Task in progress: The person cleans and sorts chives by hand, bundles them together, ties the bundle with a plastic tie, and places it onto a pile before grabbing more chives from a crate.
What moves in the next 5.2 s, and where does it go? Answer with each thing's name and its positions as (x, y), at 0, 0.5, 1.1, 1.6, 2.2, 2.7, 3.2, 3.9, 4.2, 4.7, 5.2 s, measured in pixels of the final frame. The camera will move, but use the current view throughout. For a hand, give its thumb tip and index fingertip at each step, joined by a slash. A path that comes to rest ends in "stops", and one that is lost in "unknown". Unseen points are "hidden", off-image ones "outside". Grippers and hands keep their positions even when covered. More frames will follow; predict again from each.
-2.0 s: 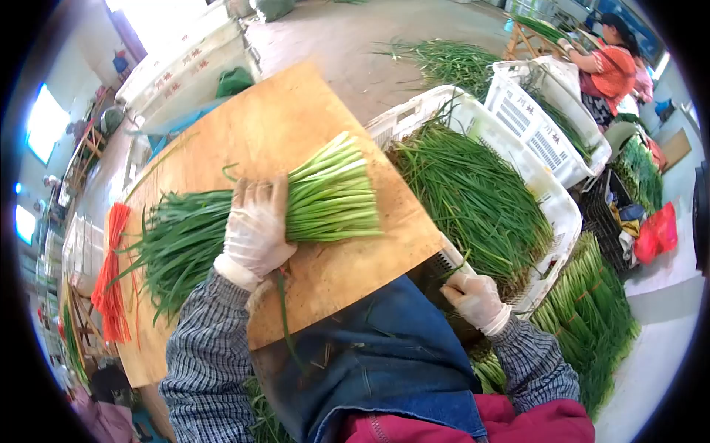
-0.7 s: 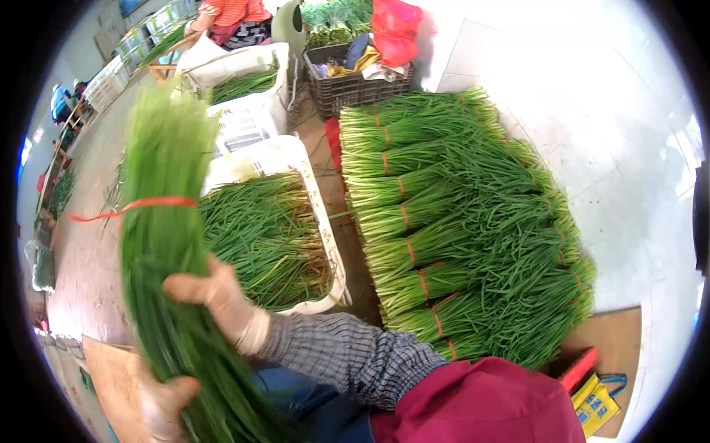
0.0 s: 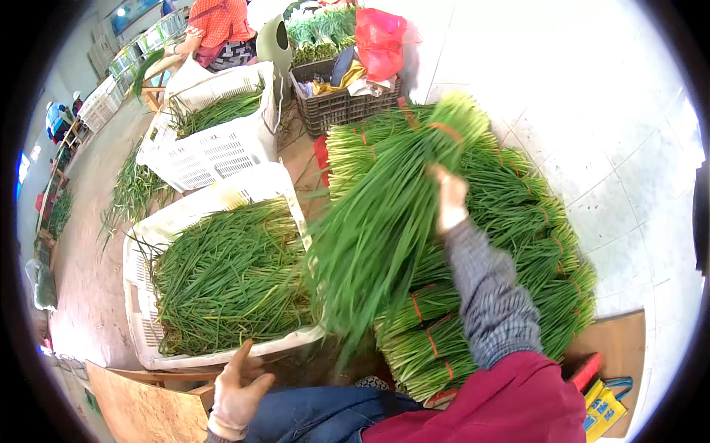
tied chive bundle: (397, 199) (430, 138) hidden hidden hidden hidden hidden hidden hidden hidden hidden
single red plastic tie: hidden hidden hidden hidden hidden outside outside (166, 442) (165, 440) (154, 424) (154, 424)
left hand: (270, 381)/(247, 345) (256, 438)/(245, 415) outside unknown
right hand: (434, 166)/(435, 165) (354, 230)/(361, 209) outside unknown

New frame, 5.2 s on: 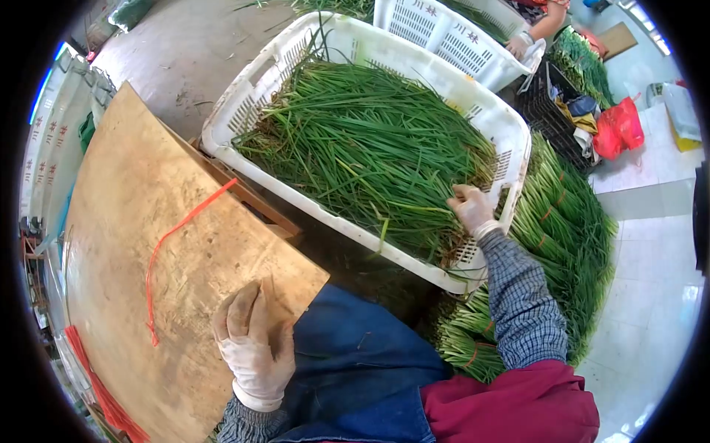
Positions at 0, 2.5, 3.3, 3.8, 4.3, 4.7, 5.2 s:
loose bunch of chives: hidden (321, 112) hidden hidden (321, 116) (441, 221) hidden

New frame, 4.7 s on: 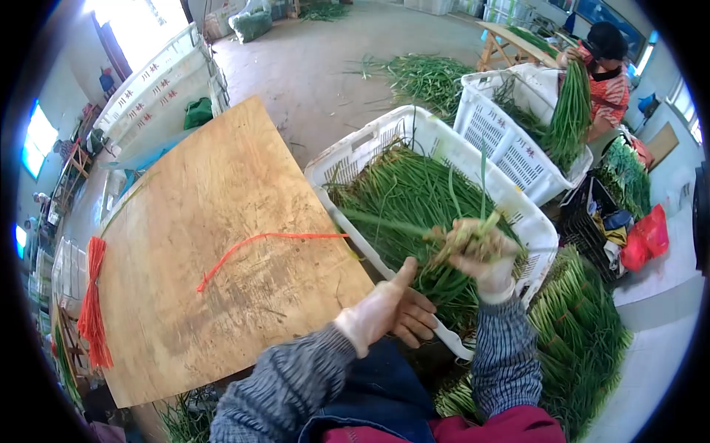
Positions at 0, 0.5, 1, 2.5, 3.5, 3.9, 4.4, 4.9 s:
loose bunch of chives: (464, 260) outside (130, 404) (119, 423) hidden (54, 317) (62, 333) (69, 330)
left hand: (407, 262)/(434, 311) (188, 399)/outside (138, 439)/(154, 435) outside/(134, 429) (55, 330)/(49, 315) unknown
right hand: (453, 258)/(458, 226) outside outside (107, 419)/(104, 412) unknown

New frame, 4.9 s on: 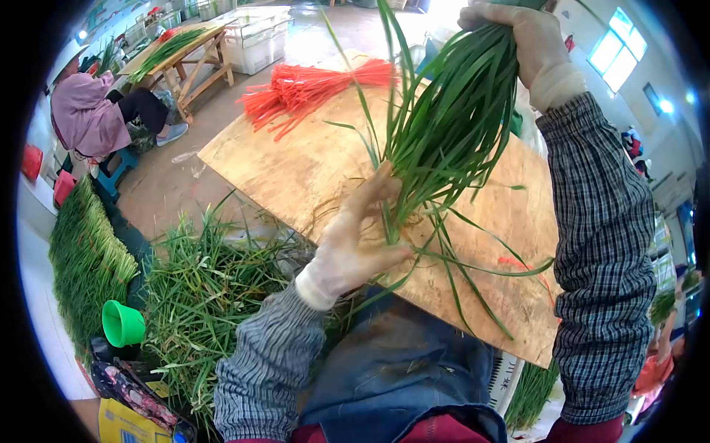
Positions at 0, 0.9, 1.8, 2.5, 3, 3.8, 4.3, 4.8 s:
loose bunch of chives: (460, 111) (458, 133) (440, 126) (458, 220) (458, 229) (444, 243) (457, 248) (473, 272)
left hand: (402, 254)/(378, 171) (269, 342)/(282, 322) (256, 306)/(282, 310) (349, 275)/(333, 241) (206, 320)/(201, 320) (328, 296)/(322, 287) (194, 338)/(186, 328) (375, 312)/(374, 295)
right hand: (483, 4)/(476, 8) (541, 21)/(536, 25) (547, 40)/(532, 34) (538, 129)/(530, 131) (554, 150)/(545, 151) (531, 155)/(525, 166) (553, 180)/(548, 189) (572, 209)/(566, 205)

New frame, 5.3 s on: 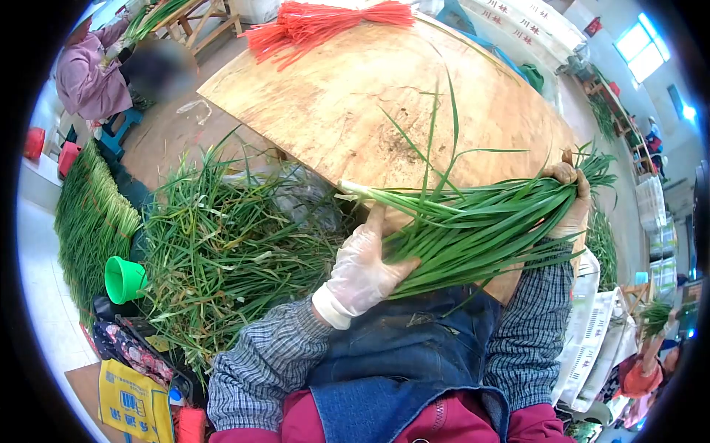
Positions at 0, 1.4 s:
loose bunch of chives: (488, 227) (453, 210)
left hand: (414, 259)/(394, 201) (359, 213)/(356, 186)
right hand: (580, 173)/(566, 150) (536, 130)/(523, 122)

